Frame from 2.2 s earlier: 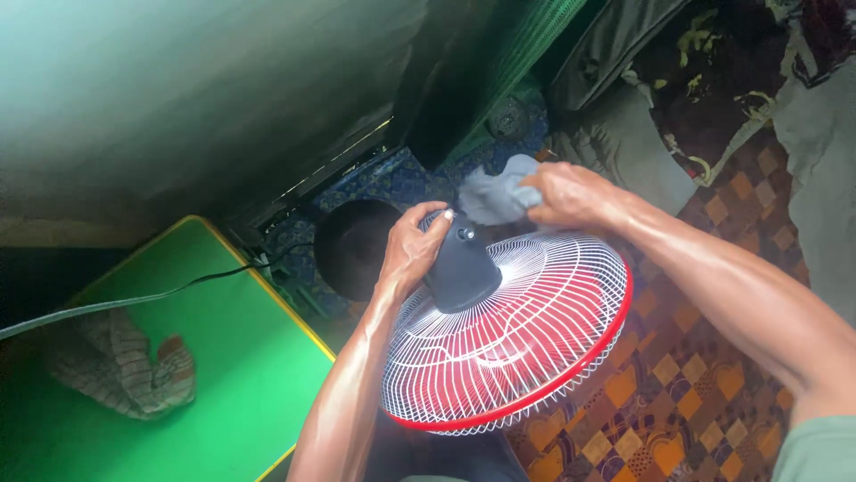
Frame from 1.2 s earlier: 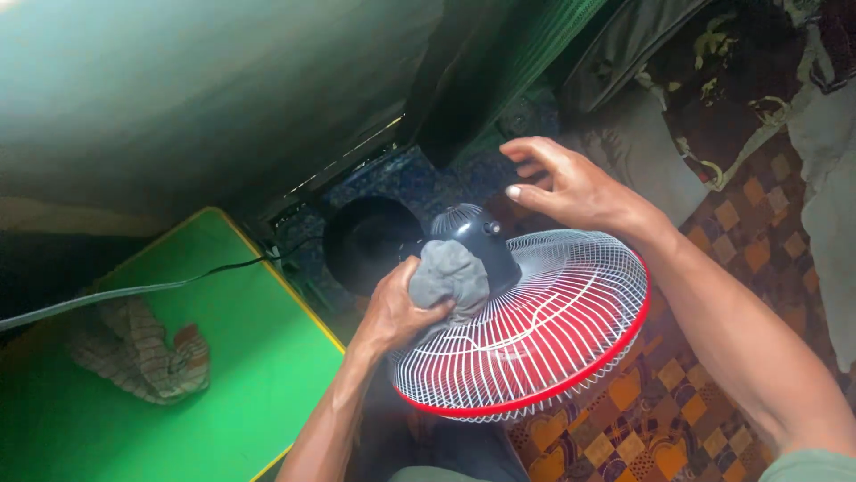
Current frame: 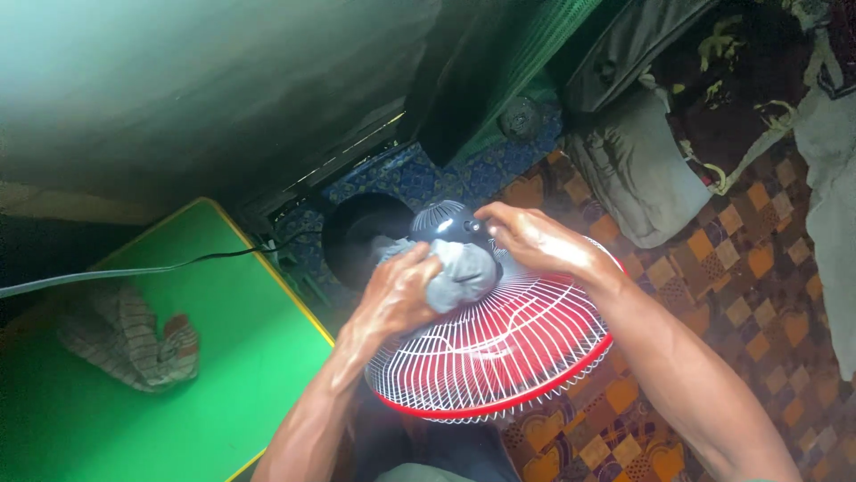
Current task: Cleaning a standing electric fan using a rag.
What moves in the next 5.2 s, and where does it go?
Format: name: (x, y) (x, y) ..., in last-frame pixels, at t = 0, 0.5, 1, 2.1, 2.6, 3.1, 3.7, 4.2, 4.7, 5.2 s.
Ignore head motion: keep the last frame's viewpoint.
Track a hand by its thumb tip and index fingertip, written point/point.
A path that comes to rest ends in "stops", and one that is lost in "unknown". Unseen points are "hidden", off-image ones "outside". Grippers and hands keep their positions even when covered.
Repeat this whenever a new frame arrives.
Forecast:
grey cloth rag: (452, 273) (420, 250) (414, 233) (429, 165) (459, 198) (634, 218) (444, 247) (474, 369) (415, 305) (422, 285)
red and white standing fan: (490, 325) (494, 317) (488, 326) (499, 357) (499, 357) (499, 357) (476, 346) (468, 325) (493, 336) (490, 326)
left hand: (450, 305)/(446, 265) (430, 280)/(416, 241) (417, 213)/(421, 200) (369, 189)/(401, 139) (509, 300)/(410, 204) (498, 379)/(435, 310) (491, 373)/(438, 340) (464, 358)/(406, 350) (486, 379)/(424, 351) (488, 370)/(427, 344)
right hand: (493, 230)/(480, 217) (493, 212)/(487, 196) (495, 229)/(483, 215) (459, 246)/(444, 177) (632, 192)/(465, 159) (635, 254)/(638, 180) (472, 274)/(432, 225) (520, 385)/(446, 348) (451, 323)/(403, 293) (467, 300)/(414, 294)

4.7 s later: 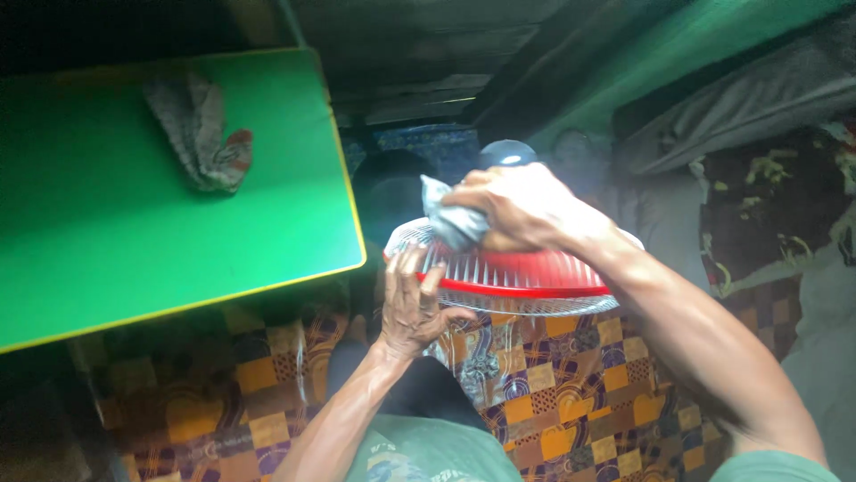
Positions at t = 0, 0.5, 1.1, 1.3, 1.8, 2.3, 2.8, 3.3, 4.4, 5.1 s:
grey cloth rag: (453, 214) (465, 203) (441, 196) (425, 206) (426, 219) (394, 243) (378, 262) (485, 194) (522, 254) (603, 282)
red and white standing fan: (511, 265) (510, 258) (504, 255) (506, 261) (508, 273) (533, 282) (542, 283) (520, 279) (546, 283) (533, 275)
left hand: (476, 317)/(439, 264) (480, 309)/(440, 264) (471, 310)/(424, 264) (476, 316)/(428, 269) (488, 332)/(441, 287) (463, 329)/(459, 286) (461, 329)/(457, 289) (464, 319)/(453, 283) (462, 330)/(456, 291) (510, 352)/(515, 272)
right hand: (478, 242)/(447, 200) (497, 231)/(454, 208) (475, 225)/(436, 180) (440, 235)/(421, 192) (427, 219)/(400, 215) (407, 241)/(383, 237) (398, 262)/(369, 256) (443, 225)/(425, 216) (561, 268)/(518, 251) (642, 308)/(598, 281)

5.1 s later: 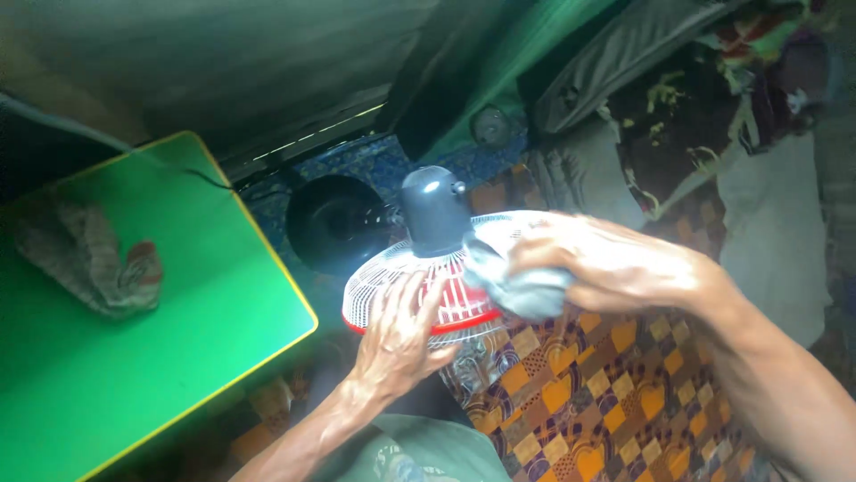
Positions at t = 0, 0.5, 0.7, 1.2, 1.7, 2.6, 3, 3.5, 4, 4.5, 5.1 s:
grey cloth rag: (515, 274) (463, 224) (458, 225) (584, 261) (455, 219) (486, 201) (547, 188) (490, 193) (478, 190) (506, 189) (613, 236)
red and white standing fan: (455, 277) (462, 283) (461, 288) (472, 267) (463, 260) (468, 250) (464, 250) (465, 252) (463, 254) (465, 253) (451, 242)
left hand: (456, 350)/(441, 274) (456, 354)/(448, 282) (454, 354)/(444, 285) (458, 346)/(453, 269) (471, 341)/(480, 265) (466, 325)/(460, 257) (460, 325)/(456, 261) (460, 332)/(462, 261) (460, 332)/(456, 267) (458, 325)/(453, 264) (455, 317)/(441, 259)
right hand: (555, 291)/(509, 275) (478, 231)/(450, 212) (480, 226)/(455, 222) (635, 268)/(584, 248) (477, 211)/(449, 202) (484, 194)/(462, 189) (588, 181)/(556, 181) (513, 182)/(482, 177) (482, 187)/(465, 186) (539, 191)/(508, 186) (664, 239)/(625, 221)

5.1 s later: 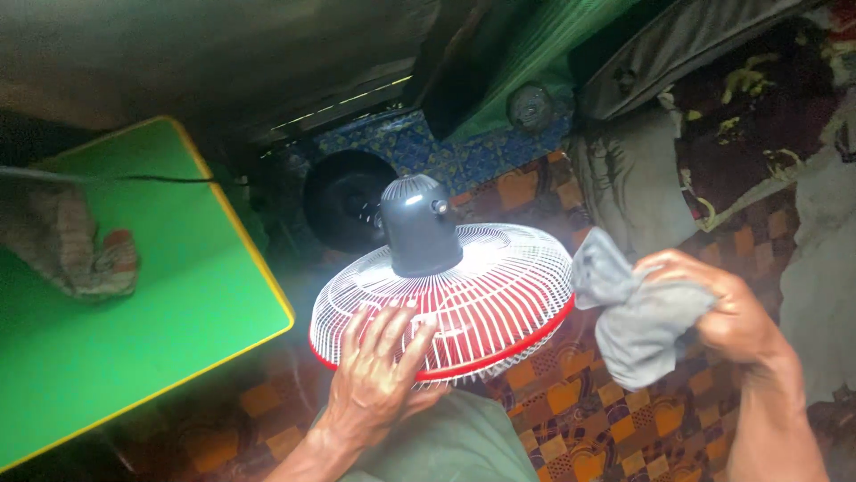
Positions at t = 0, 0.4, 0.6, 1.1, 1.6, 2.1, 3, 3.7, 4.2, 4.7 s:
grey cloth rag: (635, 311) (433, 279) (337, 260) (312, 276) (357, 215) (397, 196) (416, 249) (484, 196) (300, 376) (148, 347)
red and white standing fan: (441, 301) (434, 316) (427, 316) (442, 315) (419, 324) (434, 320) (441, 307) (444, 319) (452, 314) (452, 314)
left hand: (438, 385)/(425, 323) (386, 401)/(360, 319) (370, 383)/(359, 318) (370, 372)/(378, 326) (363, 385)/(360, 333) (373, 372)/(384, 327) (380, 374)/(368, 319) (382, 377)/(352, 305) (361, 394)/(264, 299) (119, 342)/(87, 320)
right hand: (699, 323)/(651, 296) (481, 270)/(439, 218) (351, 246)/(309, 228) (319, 267)/(308, 269) (367, 204)/(349, 203) (381, 216)/(381, 208) (387, 279)/(372, 243) (520, 173)/(504, 131) (349, 349)/(327, 288) (256, 428)/(231, 358)

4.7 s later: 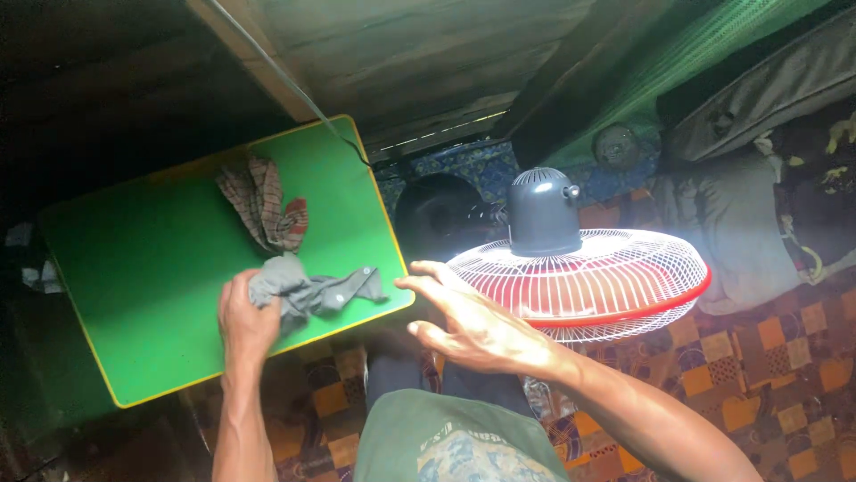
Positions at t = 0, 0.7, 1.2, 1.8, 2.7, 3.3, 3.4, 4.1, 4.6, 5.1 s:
grey cloth rag: (305, 291) (271, 286) stops
red and white checked rag: (263, 208) (298, 217) (652, 3) (700, 151) (522, 195) (536, 186) (556, 169) (575, 211) (507, 209) (633, 66)
red and white standing fan: (572, 278) (572, 278) (572, 278) (572, 278) (545, 276) (552, 275) (546, 275) (550, 273) (551, 276) (558, 276)
left hand: (276, 291)/(257, 270) (287, 218)/(293, 213) (346, 240)/(313, 202) (463, 264)/(433, 200) (528, 343)/(538, 260) (529, 342)/(534, 260) (524, 340)/(532, 259) (522, 333)/(531, 256) (528, 332)/(535, 256) (533, 352)/(524, 254)
right hand: (415, 334)/(398, 280) (445, 292)/(443, 231) (720, 64)/(706, 28) (746, 118)/(738, 95) (511, 190)/(520, 181) (560, 229)/(531, 227) (591, 172)/(565, 172) (578, 223)/(580, 235) (490, 199)/(483, 190) outside

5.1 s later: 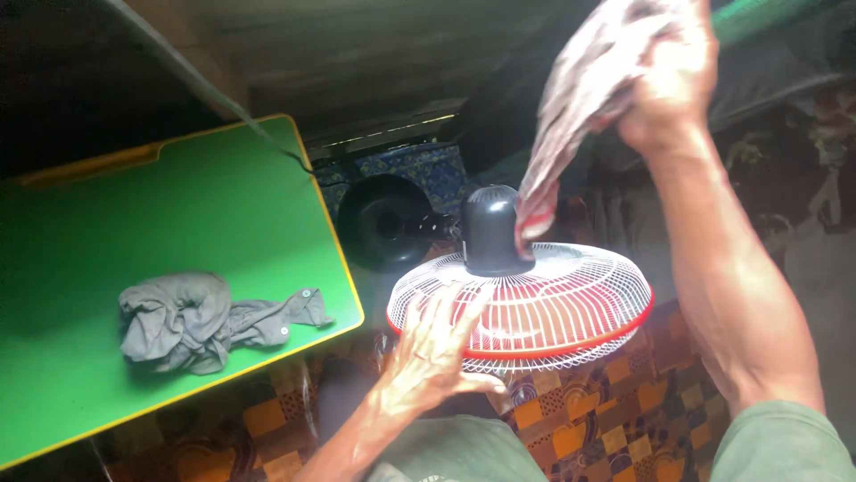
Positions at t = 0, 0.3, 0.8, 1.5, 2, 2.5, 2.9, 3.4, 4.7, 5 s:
red and white checked rag: (595, 87) (690, 121) (503, 246) (710, 354) (620, 432) (593, 376) (566, 298) (484, 299) (539, 382) (532, 382)
red and white standing fan: (519, 303) (531, 305) (531, 305) (514, 308) (476, 295) (470, 281) (462, 267) (462, 267) (463, 287) (466, 286)
left hand: (499, 394)/(488, 289) (493, 335)/(456, 256) (492, 291)/(518, 265) (482, 384)/(467, 317) (411, 375)/(362, 333) (414, 352)/(375, 318) (405, 335)/(374, 292) (399, 339)/(369, 292) (410, 327)/(358, 310) (407, 338)/(376, 305)
right hand: (670, 4)/outside (830, 66)/(764, 66) (534, 304)/(532, 263) (766, 382)/(745, 337) (647, 436)/(646, 405) (605, 383)/(607, 363) (516, 319)/(510, 306) (445, 335)/(448, 321) (523, 381)/(547, 381) (518, 377)/(539, 378)

